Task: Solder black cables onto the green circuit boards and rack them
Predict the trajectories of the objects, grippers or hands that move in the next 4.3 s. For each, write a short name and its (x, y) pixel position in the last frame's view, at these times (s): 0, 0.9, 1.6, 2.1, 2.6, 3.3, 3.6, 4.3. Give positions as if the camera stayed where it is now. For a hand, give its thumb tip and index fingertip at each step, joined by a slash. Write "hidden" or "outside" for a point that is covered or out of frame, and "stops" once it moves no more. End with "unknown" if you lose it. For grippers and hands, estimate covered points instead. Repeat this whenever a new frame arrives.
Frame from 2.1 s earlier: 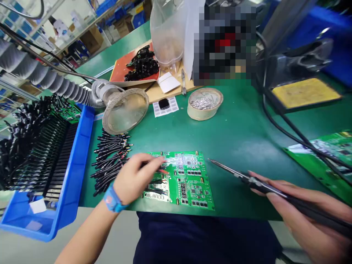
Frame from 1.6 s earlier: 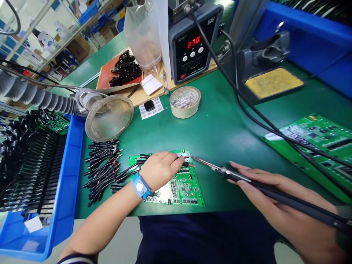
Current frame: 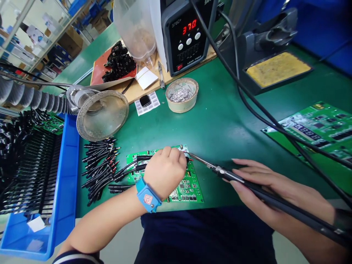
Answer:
soldering iron: (267, 197) (264, 191) (271, 188) (266, 196) (266, 198) (281, 198) (292, 192) (294, 224)
left hand: (179, 159)/(180, 156) (179, 161)/(181, 153) (180, 160)/(180, 155) (178, 159)/(185, 152) (179, 159)/(183, 152) (179, 162)/(184, 153) (180, 160)/(185, 152) (188, 187)/(188, 173)
right hand: (234, 182)/(235, 177) (231, 179)/(230, 172) (235, 179)/(237, 170) (232, 181)/(232, 174) (231, 184)/(231, 175) (243, 184)/(247, 180) (257, 181)/(268, 179) (268, 210)/(272, 211)

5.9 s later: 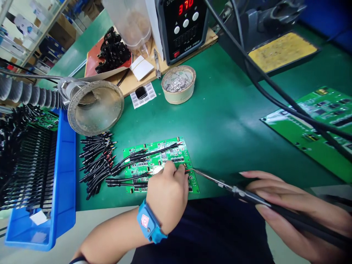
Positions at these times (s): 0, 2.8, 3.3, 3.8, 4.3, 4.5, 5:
soldering iron: (278, 212) hidden hidden hidden (231, 166) (214, 179) (271, 178)
black cable: (168, 173) (175, 174) stops
black cable: hidden hidden (94, 144) (137, 165) (169, 164) (171, 162) (157, 160)
left hand: (184, 175)/(183, 166) (100, 148)/(103, 143) (95, 149)/(96, 145) (136, 167)/(134, 147) (183, 164)/(185, 153) (180, 165)/(189, 158) (171, 162)/(176, 151)

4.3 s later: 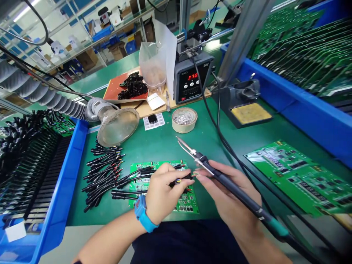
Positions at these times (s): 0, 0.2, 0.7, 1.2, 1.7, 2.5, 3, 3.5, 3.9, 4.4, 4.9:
soldering iron: (228, 185) (217, 194) (258, 200) (261, 209) (258, 209) (259, 210) (256, 209) stops
black cable: (179, 179) (180, 177) (165, 176) (165, 178) (165, 178) (165, 180) (166, 179) stops
left hand: (191, 180)/(193, 171) (188, 181)/(195, 176) (178, 179)/(183, 170) (181, 180)/(183, 173) (181, 181)/(183, 173) (179, 180)/(184, 172) (181, 179)/(183, 173) (180, 177)/(182, 176) (180, 177)/(180, 177) (179, 175)/(181, 175) (183, 175)/(182, 174)
right hand: (199, 177)/(207, 162) (198, 182)/(197, 169) (229, 189)/(235, 174) (237, 200)/(234, 192) (236, 200)/(231, 193) (239, 201)/(235, 194) (235, 199)/(233, 193) (239, 203)/(236, 195) (236, 198)/(233, 192) stops

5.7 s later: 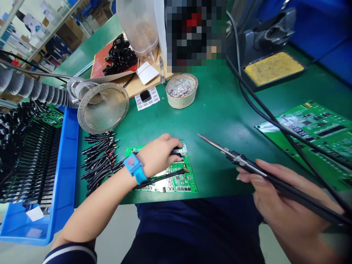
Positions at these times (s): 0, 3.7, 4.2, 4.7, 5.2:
soldering iron: (275, 182) (267, 201) (265, 203) (264, 201) (263, 199)
black cable: (162, 157) (150, 154) stops
left hand: (178, 159)/(181, 150) (182, 174)/(180, 164) (182, 174)/(180, 164) (183, 174)/(180, 164) (182, 175)/(182, 169)
right hand: (244, 175)/(255, 162) (244, 190)/(237, 183) (247, 195)/(237, 187) unknown

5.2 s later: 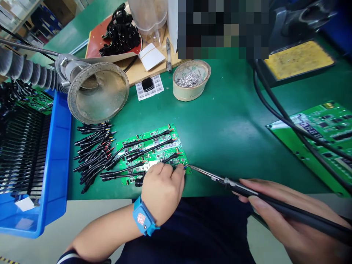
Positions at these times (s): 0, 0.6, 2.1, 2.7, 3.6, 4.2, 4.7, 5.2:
soldering iron: (271, 203) (281, 201) (271, 194) (281, 194) outside (350, 7) stops
green circuit board: (164, 151) (164, 151) (164, 151) (164, 151) (181, 155) (187, 175) (189, 180) (184, 182)
black cable: (148, 138) (148, 138) (148, 138) (148, 138) (158, 154) hidden hidden (176, 127)
black cable: (150, 149) (150, 149) (150, 149) (150, 149) (169, 160) hidden hidden (188, 132)
black cable: (159, 173) (159, 171) (161, 168) (160, 168) hidden hidden (218, 133) (218, 133)
left hand: (183, 172)/(183, 166) (180, 175)/(183, 165) (181, 172)/(183, 167) (179, 171)/(183, 164) (210, 175)/(213, 160) (168, 171)/(174, 151) (189, 158)/(183, 140) (175, 152)/(168, 131)
right hand: (250, 194)/(240, 184) (257, 195)/(249, 184) (247, 186)/(241, 177) (261, 185)/(253, 177) outside/(324, 2) (210, 167)/(198, 162) (188, 179)/(190, 163) (180, 176)/(185, 155)

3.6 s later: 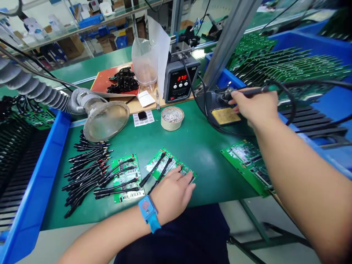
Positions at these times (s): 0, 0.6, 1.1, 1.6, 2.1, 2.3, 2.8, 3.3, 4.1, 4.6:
soldering iron: (249, 92) (240, 100) stops
green circuit board: (171, 170) (176, 185) (178, 185) (174, 188) (173, 198) stops
green circuit board: (127, 178) (127, 178) (127, 178) (127, 178) (125, 181) (134, 189) (144, 197) (144, 197) (139, 198) (137, 202)
black cable: (153, 169) hidden hidden (166, 149) (163, 155) stops
black cable: (161, 176) hidden hidden (174, 154) stops
left hand: (192, 185)/(193, 175) (159, 187)/(164, 170) (176, 171)/(171, 159) (165, 170)/(159, 153) (125, 174)/(127, 160) (127, 182)/(130, 172) (129, 203)/(127, 174) (132, 205)/(138, 185) (119, 161)/(123, 154) (127, 171)/(122, 174)
right hand: (237, 85)/(232, 95) (191, 179)/(183, 177) (176, 193)/(177, 178) (169, 191)/(173, 172) (119, 202)/(112, 192) (140, 201)/(133, 200) (153, 192)/(150, 188) (149, 192)/(145, 195) (146, 211)/(152, 176) (158, 216)/(150, 184)

